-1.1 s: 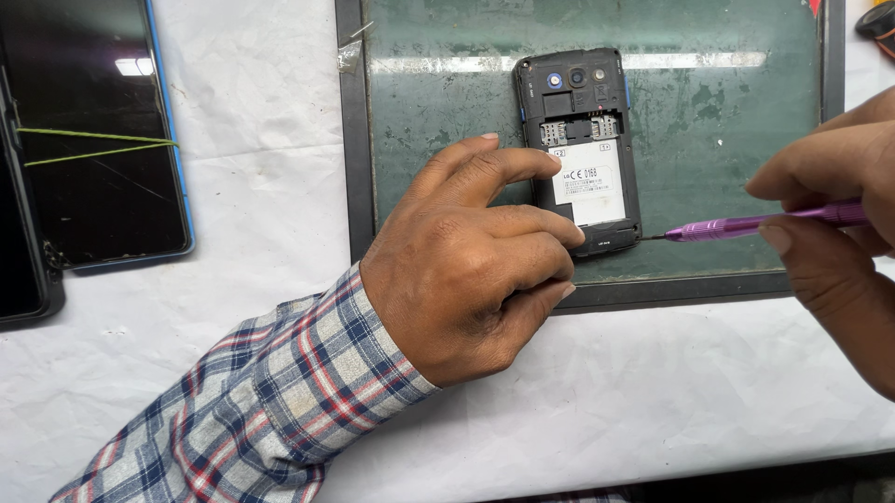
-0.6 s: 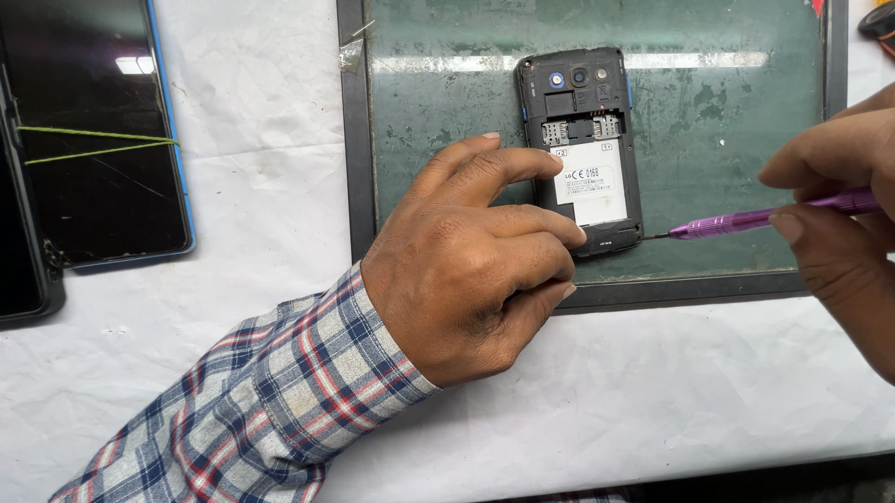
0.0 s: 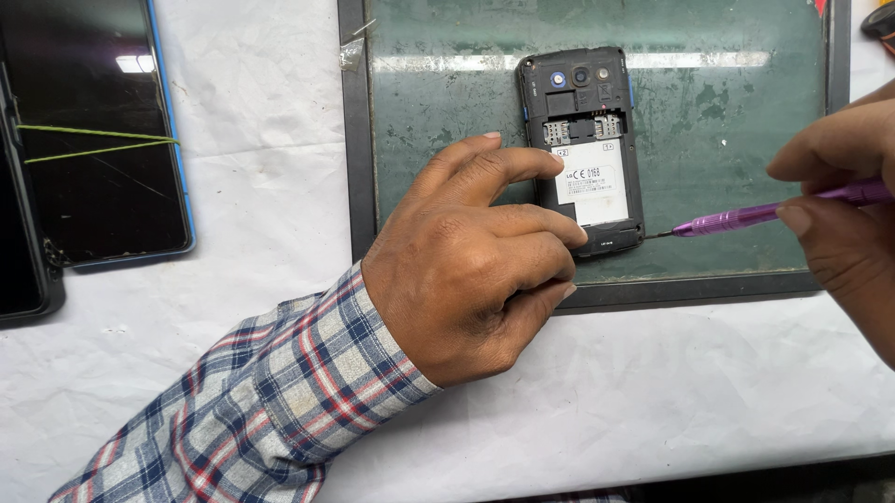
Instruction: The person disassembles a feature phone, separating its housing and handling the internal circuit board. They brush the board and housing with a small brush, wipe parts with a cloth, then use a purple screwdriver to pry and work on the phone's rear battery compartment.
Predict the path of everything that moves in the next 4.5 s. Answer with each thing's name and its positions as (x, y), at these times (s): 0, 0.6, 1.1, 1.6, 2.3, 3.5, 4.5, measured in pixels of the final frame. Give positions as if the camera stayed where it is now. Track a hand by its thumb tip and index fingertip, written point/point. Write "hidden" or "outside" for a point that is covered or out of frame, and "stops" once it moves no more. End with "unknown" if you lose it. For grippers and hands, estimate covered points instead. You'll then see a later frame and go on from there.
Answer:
purple screwdriver: (766, 212) (746, 226) (743, 229) (722, 235) (734, 227) (720, 231) (722, 231)
right hand: (776, 201)/(784, 172) (750, 229)/(790, 213) (735, 252)/(765, 226) (745, 257)/(755, 224) (735, 241)/(762, 220) (734, 248)/(737, 224) (735, 257)/(750, 230)

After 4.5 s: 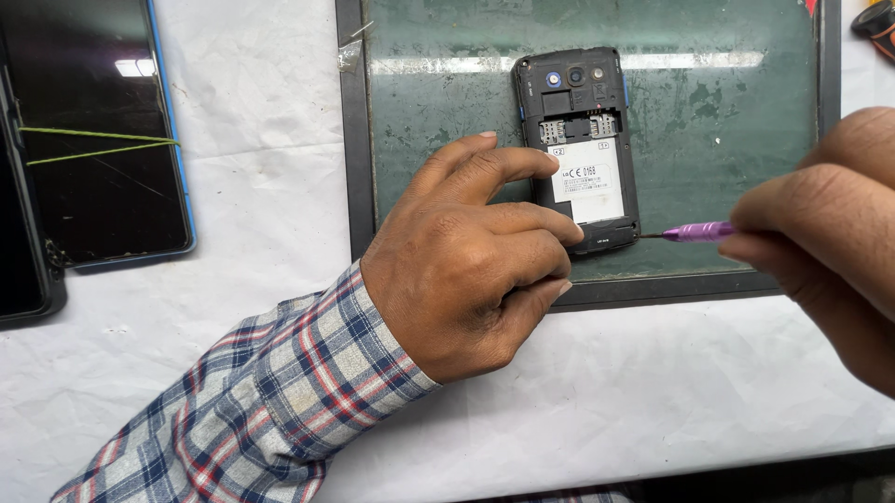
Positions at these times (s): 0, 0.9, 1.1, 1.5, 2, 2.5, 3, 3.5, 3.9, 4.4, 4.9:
purple screwdriver: (716, 231) (707, 230) (718, 230) (709, 234) (717, 232) (746, 225) (735, 233) (775, 240) (759, 256) (764, 265) (796, 178)
right hand: (729, 256)/(743, 230) (727, 262)/(771, 228) (727, 256)/(745, 226) (733, 257)/(720, 221) (726, 257)/(735, 222) (712, 255)/(722, 173) (737, 239)/(717, 201) (777, 233)/(775, 204) (797, 269)/(814, 235) (756, 290)/(789, 234) (842, 120)/(798, 162)

